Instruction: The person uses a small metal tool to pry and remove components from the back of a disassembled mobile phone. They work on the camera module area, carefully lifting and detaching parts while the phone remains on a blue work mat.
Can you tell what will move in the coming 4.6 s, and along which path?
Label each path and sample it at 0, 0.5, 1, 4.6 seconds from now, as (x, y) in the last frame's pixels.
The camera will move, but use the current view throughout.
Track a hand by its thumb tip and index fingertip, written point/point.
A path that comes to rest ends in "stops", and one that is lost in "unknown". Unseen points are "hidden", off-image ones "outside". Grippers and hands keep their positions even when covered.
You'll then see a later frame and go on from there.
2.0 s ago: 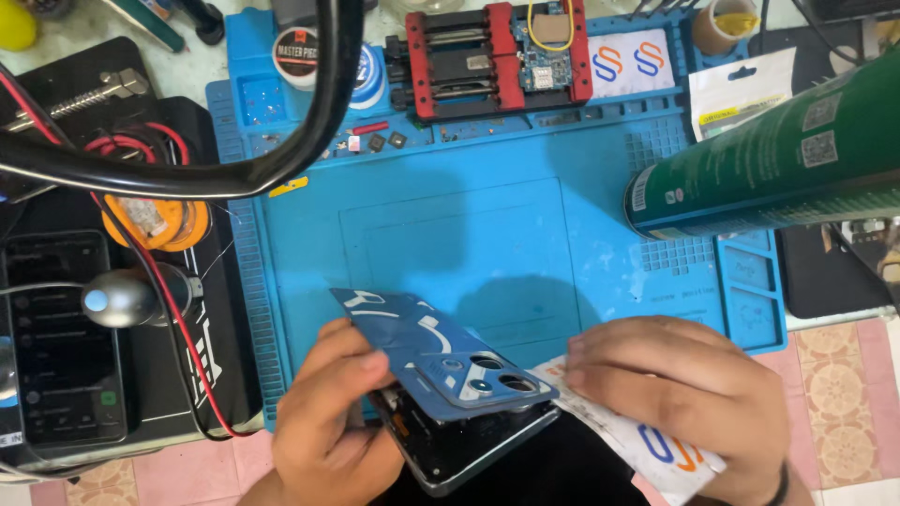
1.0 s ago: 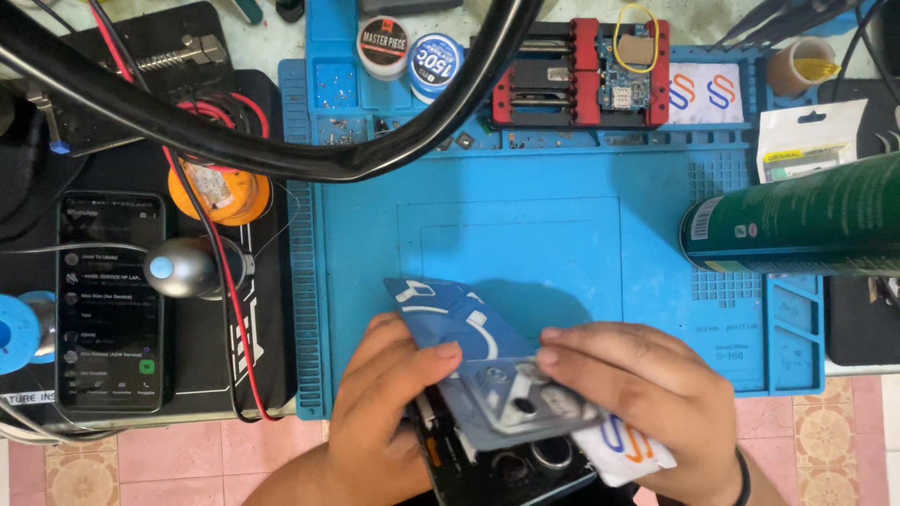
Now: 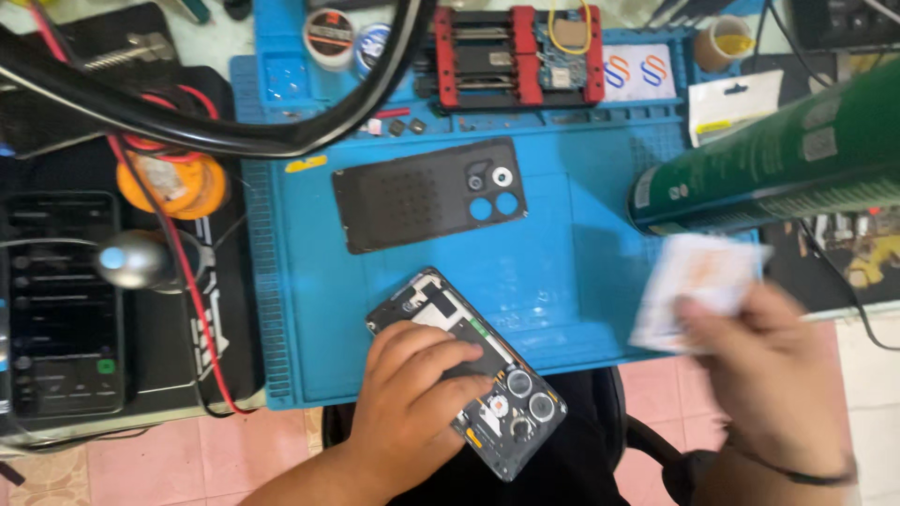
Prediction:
opened smartphone body: (465, 372) (484, 354) (491, 318) (492, 314)
white plastic card with logo: (699, 292) (827, 235) hidden (807, 238)
green spray can: (787, 162) (787, 162) (785, 132) hidden
left hand: (478, 400)/(478, 383) (502, 374)/(508, 360) (503, 361)/(529, 319) (515, 370)/(495, 287)
right hand: (690, 308)/(685, 286) (807, 253)/(890, 227) (695, 211)/(842, 138) unknown

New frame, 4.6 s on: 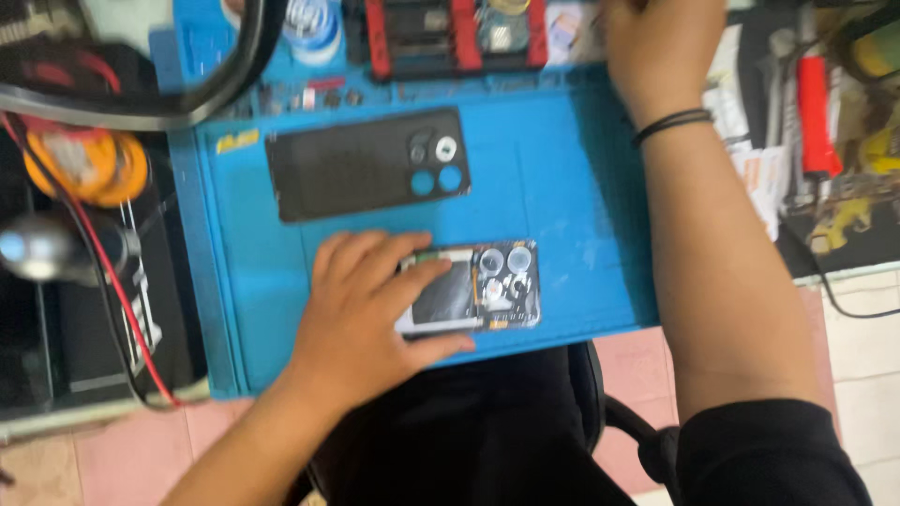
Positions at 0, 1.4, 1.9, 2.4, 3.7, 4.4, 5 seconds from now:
small metal screwdriver: hidden (704, 149) (600, 193) (589, 212) (558, 222) (639, 199) (641, 171)
left hand: (466, 346)/(440, 261) (465, 340)/(434, 262) (466, 340)/(437, 260) (466, 345)/(438, 261) (471, 346)/(439, 262) (468, 324)/(437, 256) (519, 177)/(509, 176)

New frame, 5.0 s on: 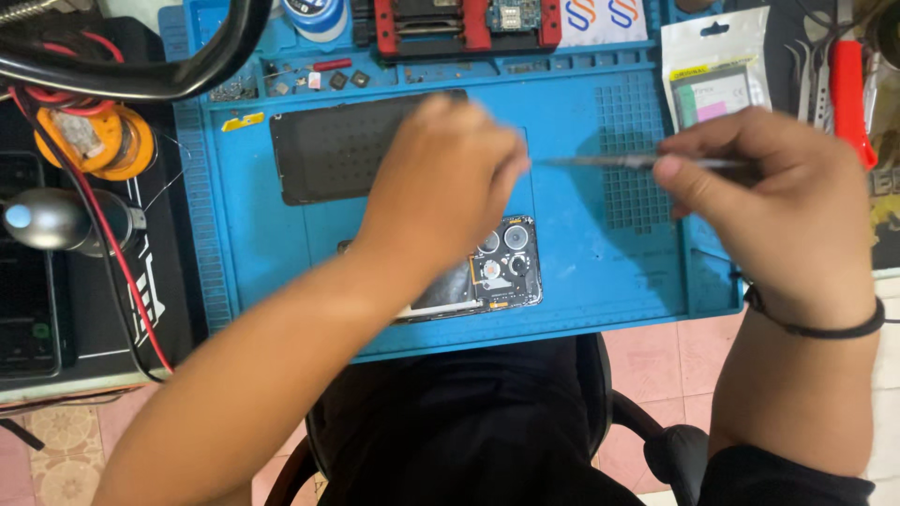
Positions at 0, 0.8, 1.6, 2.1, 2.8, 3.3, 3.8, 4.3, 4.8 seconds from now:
small metal screwdriver: (650, 162) (611, 237) (574, 242) (551, 245) (638, 186) (658, 132) (654, 213) (584, 266) (530, 274)
left hand: (522, 166)/(511, 164) (453, 260)/(450, 223) (428, 269)/(459, 190) (474, 281)/(484, 214) (514, 214)/(511, 205) (526, 136)/(517, 125) (464, 223)/(459, 178) (466, 283)/(475, 223) (466, 285)/(477, 223)
right hand: (664, 174)/(673, 154) (635, 248)/(635, 225) (600, 275)/(585, 239) (566, 263)/(553, 222) (652, 199)/(663, 173) (669, 137)/(691, 119) (665, 209)/(685, 193) (587, 272)/(602, 262) (588, 306)/(590, 295)

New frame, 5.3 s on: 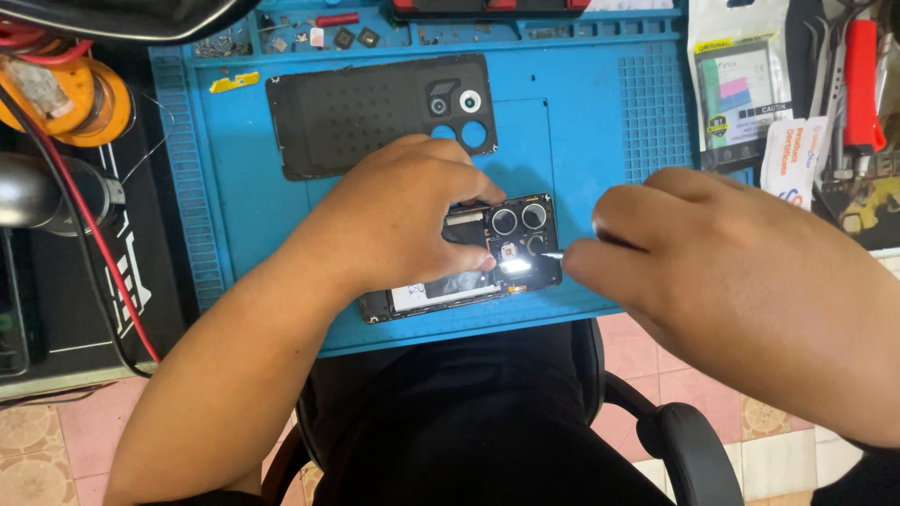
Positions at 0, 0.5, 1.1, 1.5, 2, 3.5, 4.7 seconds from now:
small metal screwdriver: (558, 256) (566, 253) (570, 252) (573, 252) (656, 199) (600, 189) (563, 185)
left hand: (487, 266)/(495, 201) (487, 268)/(495, 202) (492, 263)/(493, 206) (515, 236)/(515, 181) (525, 242)/(533, 204) (493, 213)/(493, 198) (507, 225)/(510, 189)
right hand: (613, 287)/(615, 263) (612, 284)/(618, 260) (610, 287)/(569, 233) (599, 290)/(581, 228) (663, 224)/(673, 193) (601, 195)/(620, 177) (574, 197)/(570, 160)

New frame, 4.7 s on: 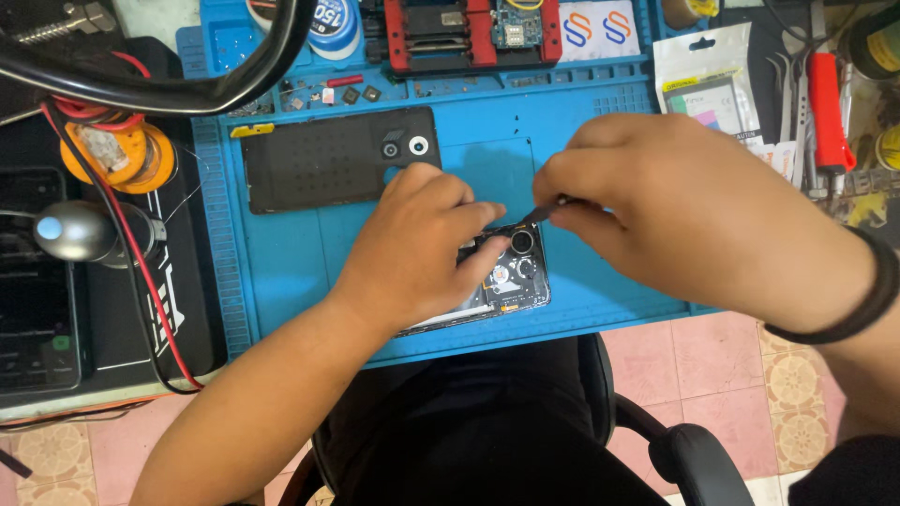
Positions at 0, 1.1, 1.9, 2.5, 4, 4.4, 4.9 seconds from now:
small metal screwdriver: (546, 212) (597, 214) (523, 218) hidden (618, 194) (586, 248) (641, 233)
left hand: (501, 250)/(502, 218) (457, 209)/(479, 175) (458, 253)/(513, 175) (458, 233)/(480, 198) (462, 164)/(453, 160) (429, 276)/(465, 233) (436, 285)/(449, 231)
right hand: (556, 223)/(551, 191) (602, 213)/(610, 194) (537, 228)/(536, 209) (520, 236)/(499, 199) (606, 205)/(621, 182) (581, 256)/(597, 240) (645, 233)/(671, 214)

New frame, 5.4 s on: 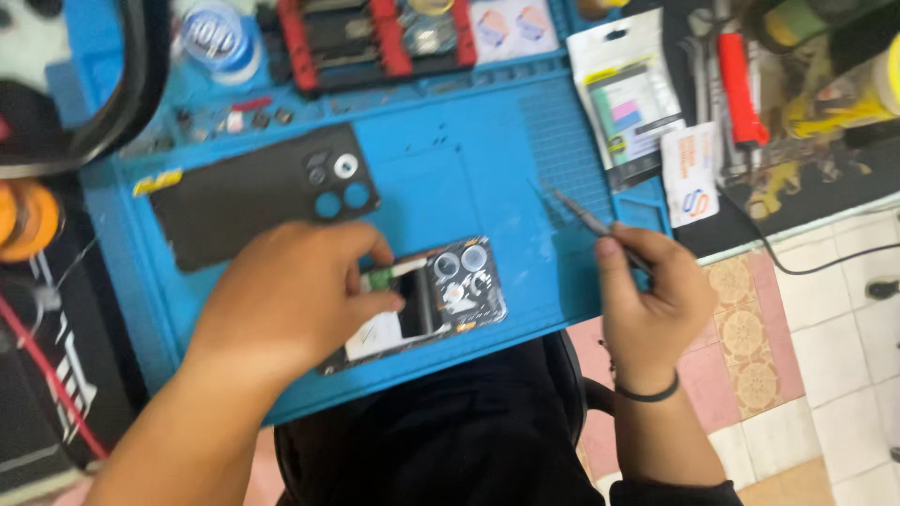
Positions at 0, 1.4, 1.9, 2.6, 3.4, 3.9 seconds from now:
opened smartphone body: (411, 305) (407, 325) (417, 297) (412, 304) (413, 304) (408, 309)
small metal screwdriver: (602, 232) (579, 240) (607, 220) (610, 217) (609, 215) (625, 222)
left hand: (401, 306)/(387, 267) (385, 370)/(426, 329) (469, 283)/(446, 197) (477, 281)/(446, 190) (477, 278)/(447, 191) (471, 257)/(444, 194)
right hand: (603, 239)/(621, 233) (584, 255)/(607, 249) (622, 237)/(634, 239) (624, 232)/(639, 238) (624, 231)/(636, 235) (649, 237)/(663, 238)

